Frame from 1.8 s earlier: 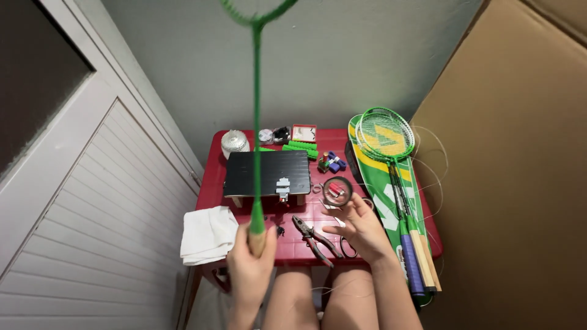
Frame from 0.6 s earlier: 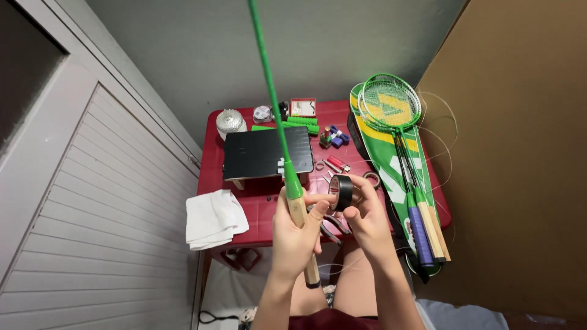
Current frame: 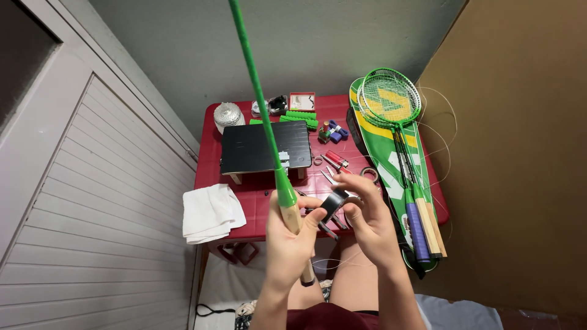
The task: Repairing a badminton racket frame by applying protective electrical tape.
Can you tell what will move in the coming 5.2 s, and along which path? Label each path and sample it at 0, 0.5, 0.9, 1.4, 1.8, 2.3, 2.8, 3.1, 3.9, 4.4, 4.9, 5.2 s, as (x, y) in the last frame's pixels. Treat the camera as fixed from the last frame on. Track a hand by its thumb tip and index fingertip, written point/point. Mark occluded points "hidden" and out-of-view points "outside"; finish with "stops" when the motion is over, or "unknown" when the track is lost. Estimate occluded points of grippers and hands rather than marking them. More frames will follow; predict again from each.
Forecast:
green and white badminton racket with wooden handle: (244, 41) (254, 38) (296, 37) (303, 34) (281, 34) (359, 47) (364, 53) (358, 59) (325, 56) (271, 78) (292, 78) (301, 71)
roll of black electrical tape: (333, 205) (325, 192) (322, 192) (320, 190) (315, 190) (313, 194) (313, 190) (315, 191) (311, 187) (312, 190) (313, 206) (320, 207)
left hand: (321, 209)/(301, 205) (327, 208)/(308, 201) (326, 209)/(311, 204) (325, 207)/(310, 201) (324, 206)/(309, 203) (327, 207)/(310, 202) (322, 201)/(307, 197) (321, 198)/(306, 193) (317, 191)/(300, 187) (317, 192)/(298, 191) (318, 204)/(304, 191) (321, 202)/(310, 196)
right hand: (346, 207)/(343, 176) (343, 204)/(340, 191) (339, 201)/(344, 186) (336, 201)/(336, 195) (335, 197)/(334, 188) (331, 190)/(332, 182) (328, 192)/(331, 185) (327, 190)/(332, 181) (320, 185)/(321, 179) (323, 193)/(322, 189) (320, 204)/(321, 198) (327, 203)/(325, 197)

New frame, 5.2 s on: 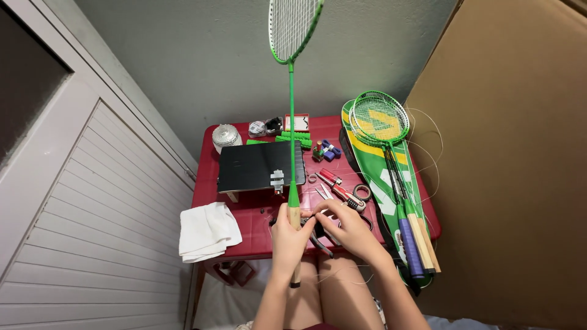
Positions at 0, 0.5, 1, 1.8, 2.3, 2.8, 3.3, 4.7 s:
green and white badminton racket with wooden handle: (292, 93) (267, 111) (269, 90) (253, 99) (283, 122) (321, 169) (299, 175) (295, 180)
roll of black electrical tape: (313, 222) (319, 236) (319, 227) (310, 230) (341, 234) (331, 225) (293, 214) (313, 180)
left hand: (314, 217)/(303, 211) (313, 225)/(297, 219) (314, 232)/(299, 224) (285, 226)/(287, 225) (295, 242)/(285, 221) (312, 275)/(310, 250) (304, 226)/(301, 211) (294, 182)/(301, 172)
right hand: (319, 218)/(318, 212) (316, 254)/(313, 218) (315, 241)/(315, 213) (318, 238)/(318, 239) (342, 241)/(339, 243) (331, 223)/(320, 223) (297, 212)/(293, 209) (309, 182)/(311, 182)

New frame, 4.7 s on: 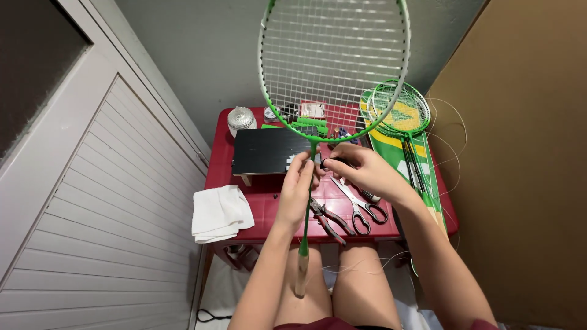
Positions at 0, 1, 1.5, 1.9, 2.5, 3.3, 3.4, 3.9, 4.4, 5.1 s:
green and white badminton racket with wooden handle: (312, 163) (314, 166) (314, 166) (314, 166) (314, 166) (312, 168) (310, 168) (306, 170) (304, 168) (304, 173)
left hand: (310, 166)/(318, 156) (311, 162)/(322, 162) (310, 161)/(322, 166) (312, 161)/(322, 164) (310, 160)/(320, 167) (318, 175)/(316, 168) (317, 176)/(315, 171) (309, 174)/(314, 174) (302, 175)/(315, 183) (311, 187)/(306, 188)
right hand: (327, 166)/(328, 166) (323, 163)/(322, 166) (323, 162)/(323, 166) (323, 162)/(322, 165) (323, 162)/(321, 161) (324, 163)/(324, 157) (323, 163)/(323, 157) (320, 163)/(320, 160) (313, 165)/(315, 163) (318, 176)/(312, 164)

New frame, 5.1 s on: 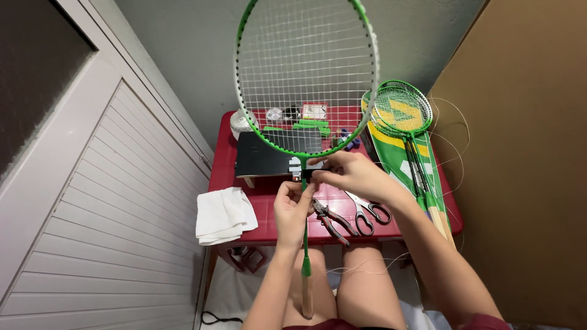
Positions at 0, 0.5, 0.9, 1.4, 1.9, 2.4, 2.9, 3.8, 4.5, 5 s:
roll of black electrical tape: (325, 171) (325, 173) (320, 174) (316, 175) (318, 176) (319, 172) (321, 170) (333, 181) (346, 179) (341, 185)
left hand: (311, 188)/(306, 189) (306, 188)/(308, 191) (300, 188)/(307, 188) (291, 186)/(305, 193) (291, 187)/(304, 200) (309, 197)/(309, 192) (298, 186)/(314, 195) stops
right hand: (317, 176)/(312, 165) (316, 177)/(313, 174) (313, 178)/(306, 174) (306, 178)/(297, 171) (308, 181)/(300, 178) (311, 174)/(305, 172) (312, 177)/(302, 172) (320, 187)/(327, 186) (330, 185)/(339, 180) (326, 186)/(331, 182)

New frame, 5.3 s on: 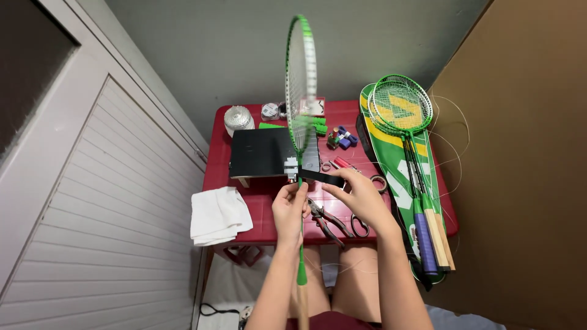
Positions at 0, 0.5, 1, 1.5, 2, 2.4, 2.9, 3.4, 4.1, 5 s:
green and white badminton racket with wooden handle: (300, 174) (300, 166) (303, 166) (300, 165) (305, 170) (319, 179) (311, 176) (309, 173) (322, 181) (307, 166)
roll of black electrical tape: (339, 183) (337, 179) (334, 176) (333, 176) (328, 178) (330, 182) (324, 184) (331, 183) stops
left hand: (305, 187)/(305, 185) (300, 182)/(308, 186) (297, 178)/(310, 187) (302, 181)/(309, 188) (297, 181)/(308, 196) (307, 188)/(318, 208) (314, 196)/(313, 202) (303, 190)/(314, 202) (312, 191)/(322, 209) (304, 190)/(312, 202)
right hand: (325, 188)/(329, 179) (327, 187)/(331, 175) (323, 183)/(328, 173) (322, 183)/(326, 175) (320, 178)/(319, 163) (321, 187)/(318, 184) (327, 178)/(323, 177) (325, 179)/(325, 180) (322, 185)/(315, 181) (325, 191)/(328, 175)

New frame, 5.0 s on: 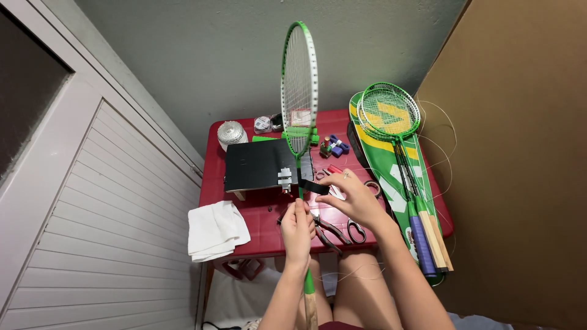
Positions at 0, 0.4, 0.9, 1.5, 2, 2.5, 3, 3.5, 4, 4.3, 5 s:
green and white badminton racket with wooden handle: (300, 178) (298, 172) (298, 165) (300, 168) (306, 170) (305, 169) (312, 170) (313, 170) (311, 171) stops
roll of black electrical tape: (327, 191) (344, 193) (344, 182) (344, 185) (342, 186) (338, 188) (340, 189) (336, 188) (332, 189) (326, 185) (325, 186)
left hand: (298, 201)/(308, 213) (295, 200)/(306, 211) (302, 189)/(309, 197) (299, 191)/(310, 199) (302, 193)/(316, 199) (306, 195)/(316, 202) (310, 196)/(319, 201) (319, 199)/(319, 206) (309, 198)/(321, 209) (306, 197)/(318, 209) (311, 205)/(319, 217)
right hand: (319, 201)/(320, 185) (332, 202)/(336, 188) (333, 193)/(335, 179) (332, 195)/(337, 182) (330, 195)/(336, 184) (329, 196)/(333, 185) (331, 198)/(334, 187) (329, 197)/(334, 185) (326, 200)/(328, 186) (328, 197)/(327, 184) (331, 195)/(331, 180)

